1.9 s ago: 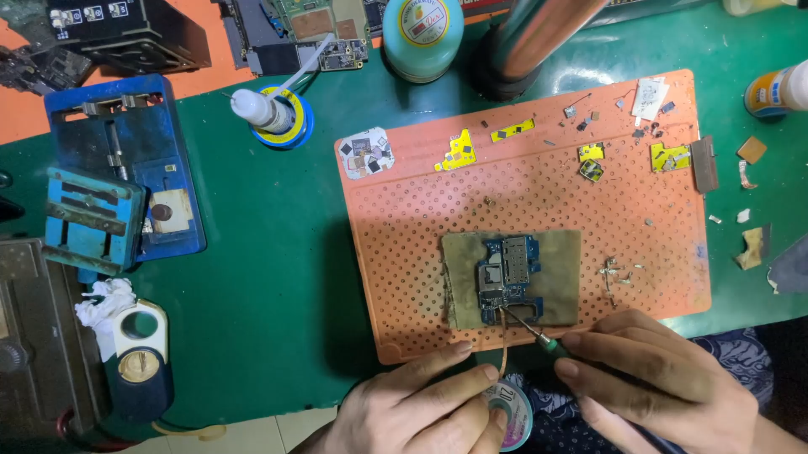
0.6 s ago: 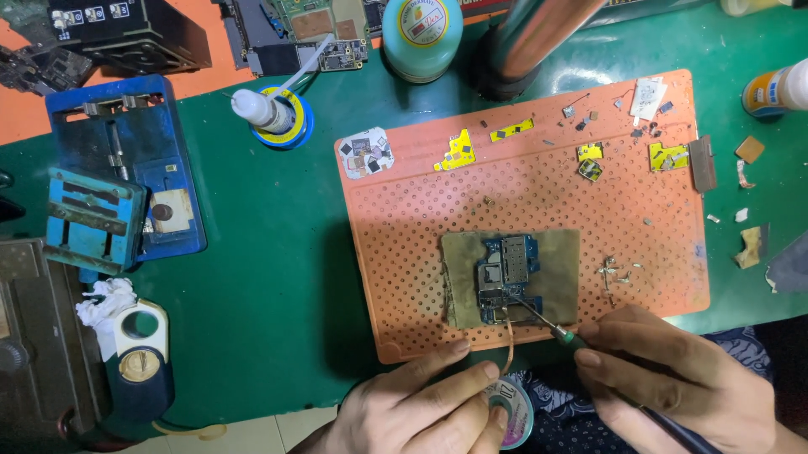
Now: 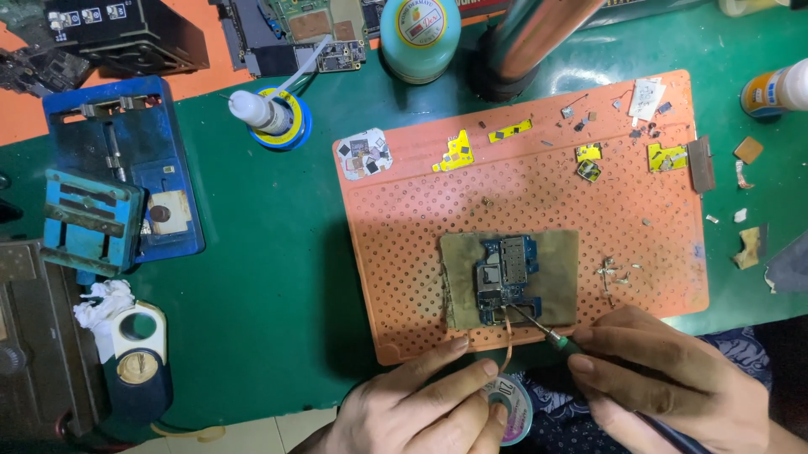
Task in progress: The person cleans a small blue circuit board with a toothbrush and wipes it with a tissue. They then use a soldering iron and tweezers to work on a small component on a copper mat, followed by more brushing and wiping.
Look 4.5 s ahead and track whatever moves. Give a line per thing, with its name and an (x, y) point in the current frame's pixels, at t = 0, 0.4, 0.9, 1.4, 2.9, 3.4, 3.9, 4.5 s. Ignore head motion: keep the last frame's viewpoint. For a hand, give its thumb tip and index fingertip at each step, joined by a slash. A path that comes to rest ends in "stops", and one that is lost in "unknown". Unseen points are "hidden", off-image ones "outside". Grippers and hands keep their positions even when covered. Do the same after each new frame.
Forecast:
small blue circuit board: (506, 277) (506, 277) (506, 277) (506, 277) (516, 314) (512, 288) (517, 283) (520, 278)
green-handled soldering iron: (564, 346) (557, 347) (559, 346) (633, 345) hidden hidden hidden hidden
spool of desoldering wick: (504, 410) (501, 405) (503, 409) (354, 357) (233, 260) stops
olive-brown rectangular pad: (509, 279) (509, 279) (509, 279) (509, 279) (550, 318) (531, 288) (543, 295) (535, 293)
left hand: (504, 417)/(496, 416) (500, 415)/(497, 413) (504, 414)/(497, 415) (355, 423)/(352, 419) (469, 387)/(584, 356) (489, 351)/(549, 288) (513, 378)/(549, 314) (506, 345)/(522, 290)
right hand: (588, 405)/(585, 374) (577, 397)/(568, 370) (572, 407)/(581, 387) (638, 369)/(631, 328) unknown

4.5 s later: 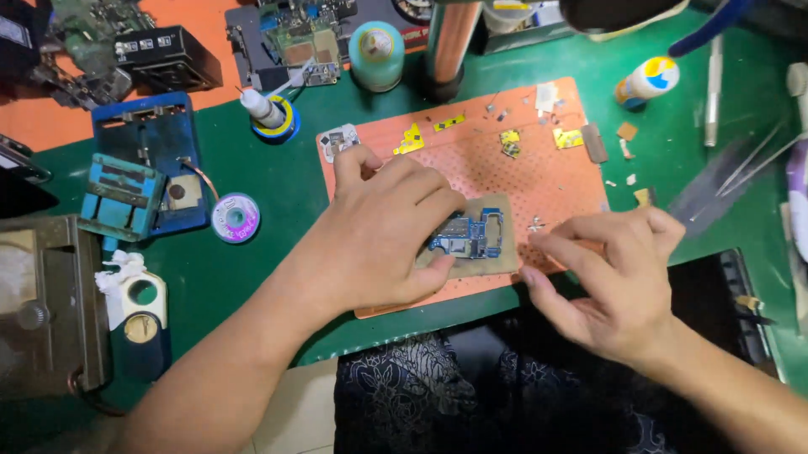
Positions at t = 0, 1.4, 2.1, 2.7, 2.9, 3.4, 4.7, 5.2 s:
purple and white toothbrush: (799, 177) hidden hidden hidden hidden hidden outside (758, 191)
left hand: (445, 261)/(451, 216) (419, 253)/(473, 201) (434, 263)/(469, 204) (446, 262)/(451, 219) (445, 262)/(453, 221) (444, 275)/(445, 231) (443, 265)/(452, 233) (430, 259)/(460, 214)
right hand: (524, 266)/(535, 240) (503, 286)/(509, 258) (511, 273)/(506, 260) (569, 339)/(564, 312) (641, 338)/(642, 308) (477, 432)/(468, 414) outside unknown

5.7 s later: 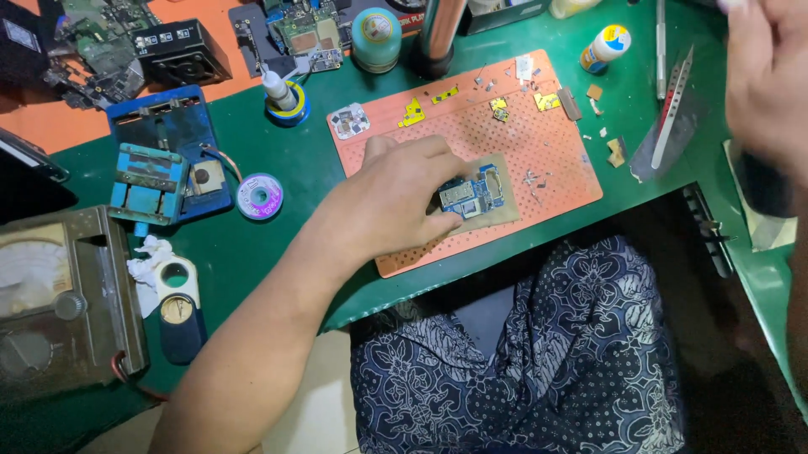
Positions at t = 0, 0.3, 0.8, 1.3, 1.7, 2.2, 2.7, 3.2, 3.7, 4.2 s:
small blue circuit board: (471, 193) (465, 194) (462, 198) (465, 189) (478, 177) (481, 180) stops
purple and white toothbrush: (614, 186) (563, 224) (536, 235) (545, 231) (516, 224) (513, 227) (521, 240) (519, 236) (512, 226) (505, 217)
left hand: (457, 224)/(469, 179) (446, 199)/(460, 157) (451, 216)/(463, 172) (454, 218)/(463, 176) (470, 209)/(491, 123) (476, 216)/(485, 83) (478, 214)/(481, 79) (478, 213)/(475, 76) stops

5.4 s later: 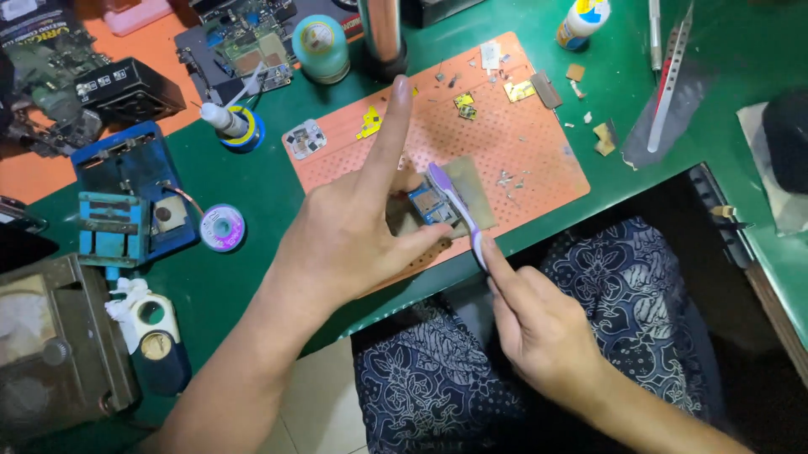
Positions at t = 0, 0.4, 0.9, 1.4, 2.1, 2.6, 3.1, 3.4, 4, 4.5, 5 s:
purple and white toothbrush: (472, 227) (492, 251) (492, 249) (474, 230) (484, 236) (493, 250) (492, 252) (478, 241) (474, 223) (471, 227) (543, 260)
right hand: (499, 291)/(492, 247) (518, 308)/(510, 269) (512, 307)/(506, 267) (499, 297)/(492, 251) (513, 303)/(506, 261) (512, 312)/(506, 270) (509, 320)/(505, 276) (503, 316)/(497, 270) (500, 292)/(493, 250) (501, 295)/(494, 252) (571, 323)/(575, 283)

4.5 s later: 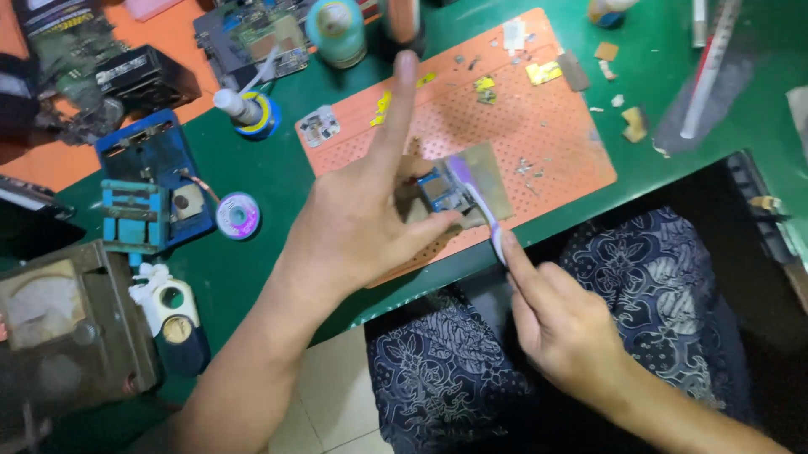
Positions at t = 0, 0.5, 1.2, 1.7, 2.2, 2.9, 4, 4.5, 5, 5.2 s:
small blue circuit board: (443, 190) (454, 189) (450, 191) (437, 201) (441, 205) (426, 205) (460, 184) (457, 174) (430, 204) (423, 223)
purple and white toothbrush: (491, 221) (565, 256) (807, 92) (723, 61) stops
left hand: (453, 225)/(409, 72) (445, 228)/(408, 71) (430, 228)/(431, 82) (434, 226)/(429, 87) (443, 215)/(432, 90) (408, 209)/(428, 96) (449, 218)/(429, 65) (443, 210)/(400, 62) (432, 215)/(304, 179) (437, 239)/(321, 233)
right hand: (521, 291)/(514, 247) (594, 323)/(600, 282) outside (770, 98)/(807, 53) (680, 190)/(680, 129) outside unknown

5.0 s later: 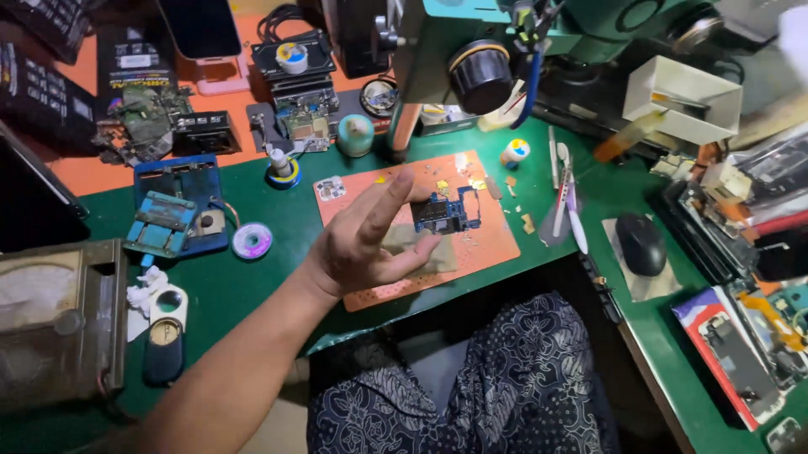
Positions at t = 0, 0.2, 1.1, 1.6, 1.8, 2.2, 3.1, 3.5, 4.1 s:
white tissue: hidden (513, 245) (457, 235) (440, 238) (434, 236) (435, 237) (466, 232) (481, 230) (465, 214)
left hand: (435, 231)/(405, 180) (438, 243)/(415, 201) (442, 241)/(443, 227) (451, 239)/(438, 245) (445, 230)/(423, 248) (448, 239)/(426, 245) (448, 251)/(434, 204) (440, 248)/(416, 199) (449, 258)/(431, 213)
right hand: (780, 264)/(747, 238) (547, 258)/(556, 241) (477, 252)/(461, 218) (463, 239)/(464, 248) (455, 248)/(454, 247) (459, 242)/(453, 246) (479, 227)/(464, 216) (500, 211)/(508, 198) (483, 240)/(465, 227)

